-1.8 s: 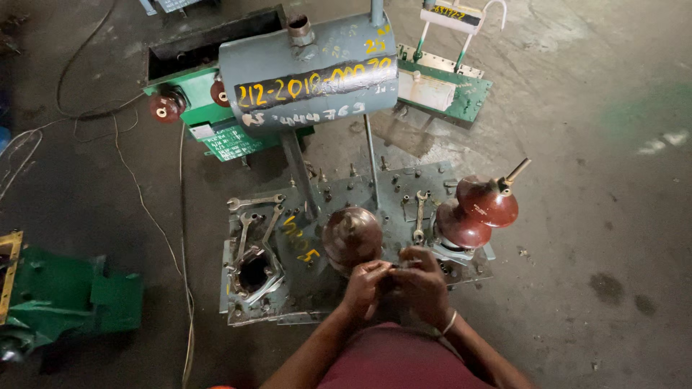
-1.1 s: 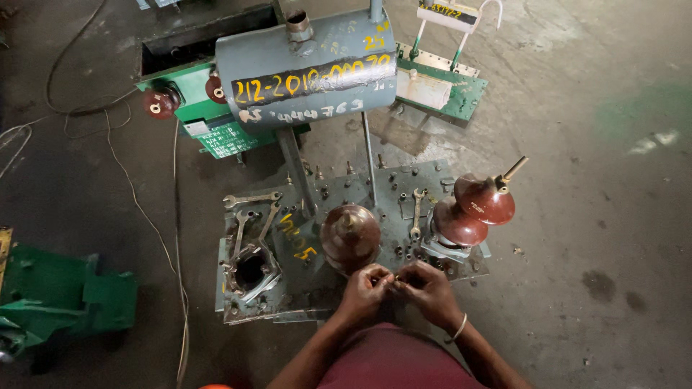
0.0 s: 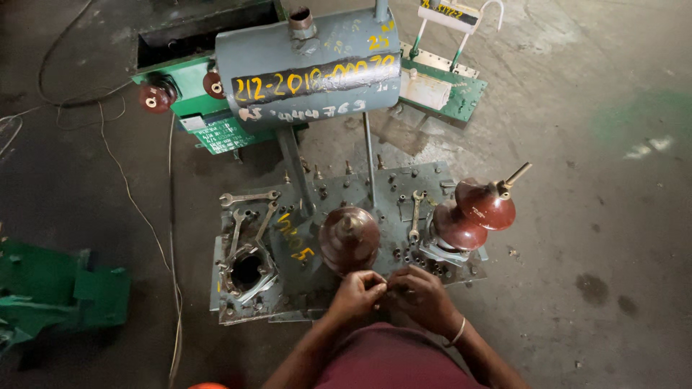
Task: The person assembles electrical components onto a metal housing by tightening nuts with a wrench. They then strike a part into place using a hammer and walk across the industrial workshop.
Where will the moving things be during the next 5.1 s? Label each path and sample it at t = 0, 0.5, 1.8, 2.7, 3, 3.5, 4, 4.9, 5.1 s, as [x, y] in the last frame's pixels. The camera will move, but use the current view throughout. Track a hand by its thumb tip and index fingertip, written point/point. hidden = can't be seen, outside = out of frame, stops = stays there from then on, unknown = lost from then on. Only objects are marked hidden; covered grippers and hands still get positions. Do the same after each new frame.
thin metal wire: [387, 284] [384, 280] [378, 289] [377, 297] [378, 297] [377, 303] [374, 314] hidden hidden
left hand: [387, 286]/[387, 288] [382, 284]/[383, 276] [370, 292]/[371, 296] [371, 300]/[373, 301] [372, 307]/[373, 301] [374, 311]/[373, 306] [371, 317]/[372, 311] [369, 291]/[367, 289] [395, 265]/[392, 265]
right hand: [391, 299]/[392, 285] [388, 287]/[386, 276] [382, 286]/[380, 296] [380, 295]/[380, 301] [382, 296]/[381, 300] [380, 301]/[381, 305] [378, 315]/[377, 308] [381, 315]/[370, 298] [397, 307]/[385, 285]

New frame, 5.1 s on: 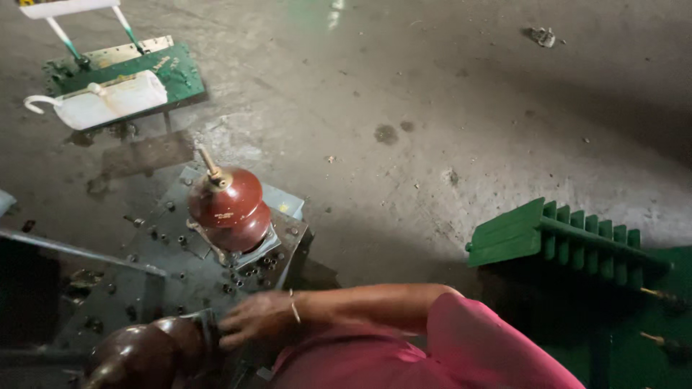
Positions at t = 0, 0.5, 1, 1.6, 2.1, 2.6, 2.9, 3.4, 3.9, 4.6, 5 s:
thin metal wire: hidden hidden hidden outside outside outside outside outside outside [127, 354] [132, 328]
small dark metal nuts: hidden hidden hidden [264, 264] hidden hidden hidden hidden hidden hidden [85, 373]
left hand: [218, 315]/[218, 315] [184, 323]/[186, 321] outside outside outside outside outside outside outside outside/[108, 386] [139, 348]/[121, 339]
right hand: [255, 342]/[224, 344] [298, 255]/[276, 249] [305, 249]/[284, 248] [274, 290]/[265, 282] [272, 269]/[265, 262] [272, 269]/[273, 262] [262, 270]/[260, 263] [268, 269]/[259, 262] [265, 270]/[249, 265] [241, 283]/[234, 281] [110, 365]/[86, 359]

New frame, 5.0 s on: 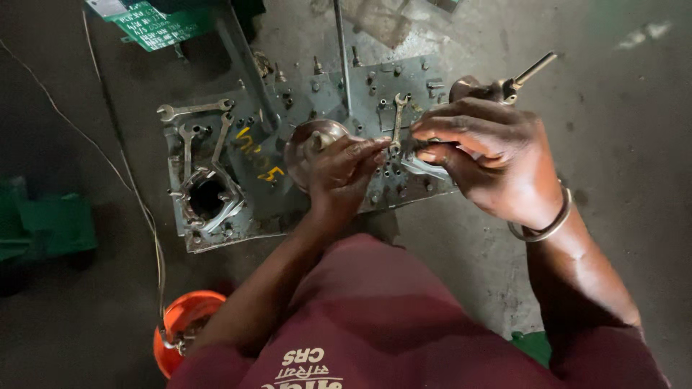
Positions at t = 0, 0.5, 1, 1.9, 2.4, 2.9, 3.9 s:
thin metal wire: [398, 139] [381, 155] [395, 146] [363, 159] [353, 162] [351, 162] hidden
small dark metal nuts: [422, 144] [384, 164] [389, 157] hidden hidden hidden hidden
left hand: [383, 156]/[387, 139] [388, 165]/[392, 151] [397, 170]/[395, 141] [369, 174]/[370, 165] [363, 174]/[363, 166] [358, 173]/[360, 166] [353, 171]/[357, 165]
right hand: [417, 153]/[421, 134] [392, 172]/[386, 152] [397, 153]/[401, 143] [397, 186]/[397, 164] [392, 188]/[392, 170] [383, 177]/[378, 165] [370, 170]/[365, 156]

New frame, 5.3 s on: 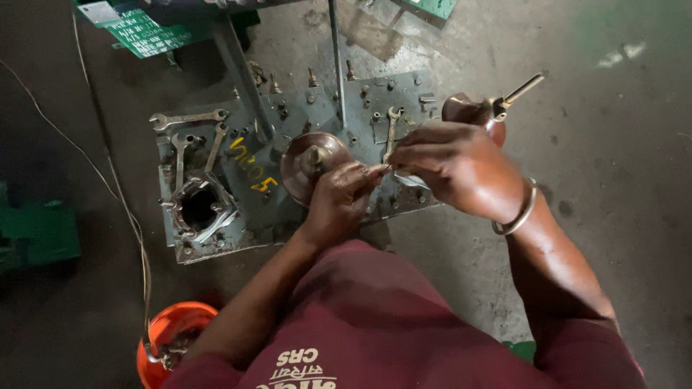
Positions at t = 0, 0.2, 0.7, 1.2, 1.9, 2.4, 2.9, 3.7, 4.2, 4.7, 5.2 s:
thin metal wire: [387, 165] [384, 166] [395, 162] [370, 183] [361, 187] [361, 187] [360, 187] [405, 172] [430, 175] [440, 170] [424, 127]
small dark metal nuts: hidden [390, 154] [422, 148] hidden hidden hidden hidden hidden hidden hidden hidden
small dark metal nuts: hidden hidden hidden hidden hidden hidden hidden [439, 165] [473, 174] [450, 173] [423, 134]
left hand: [375, 181]/[385, 166] [376, 185]/[384, 167] [384, 186]/[391, 166] [359, 192]/[365, 180] [351, 195]/[356, 185] [354, 197]/[357, 185] [356, 199]/[359, 188] [391, 191]/[395, 176] [410, 190]/[424, 173] [427, 188]/[434, 167] [416, 156]/[419, 133]
right hand: [400, 173]/[392, 162] [391, 177]/[383, 145] [395, 155]/[408, 147] [380, 184]/[378, 168] [374, 186]/[371, 171] [383, 192]/[382, 176] [380, 193]/[377, 173] [445, 168]/[449, 153] [477, 179]/[479, 169] [466, 179]/[450, 174] [441, 143]/[431, 132]

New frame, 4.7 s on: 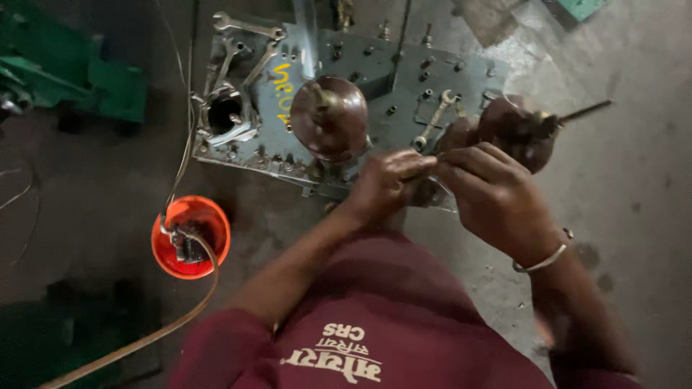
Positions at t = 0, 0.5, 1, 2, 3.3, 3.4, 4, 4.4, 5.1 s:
thin metal wire: [436, 160] [439, 106] hidden hidden [389, 77] [388, 78] [393, 95] [414, 75] [421, 81]
small dark metal nuts: [437, 164] [428, 111] hidden hidden hidden hidden hidden hidden hidden
small dark metal nuts: hidden hidden [443, 28] outside [404, 48] [397, 53] [422, 13] outside outside
left hand: [421, 176]/[437, 156] [422, 137]/[435, 113] [406, 104]/[418, 95] [386, 82]/[386, 84] [397, 97]/[391, 78] [395, 97]/[391, 77] [394, 115]/[393, 99] [417, 98]/[416, 82] [421, 97]/[421, 85]
right hand: [452, 178]/[434, 165] [444, 129]/[436, 112] [611, 77]/[601, 70] [468, 68]/[468, 55] [422, 92]/[415, 92] [407, 101]/[400, 101] [406, 91]/[402, 92] [440, 37]/[427, 28] [430, 69]/[421, 64]

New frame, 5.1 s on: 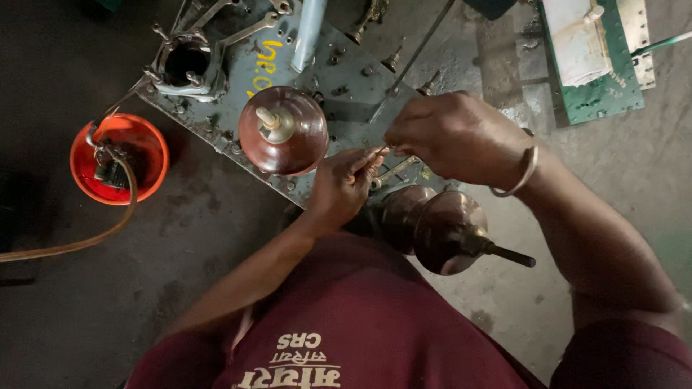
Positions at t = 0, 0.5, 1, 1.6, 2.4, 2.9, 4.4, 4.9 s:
thin metal wire: [383, 149] [382, 154] [356, 158] [345, 154] stops
left hand: [380, 161]/[385, 148] [382, 172]/[376, 154] [351, 170]/[353, 163] [335, 167]/[343, 151] [339, 164]/[344, 152] [339, 160]/[343, 150] [339, 167]/[342, 151] [334, 165]/[339, 155]
right hand: [391, 148]/[385, 138] [388, 143]/[387, 135] [353, 133]/[352, 124] [331, 138]/[331, 129] [344, 104]/[340, 86] [360, 120]/[348, 107] [364, 141]/[355, 134] [352, 172]/[340, 170]

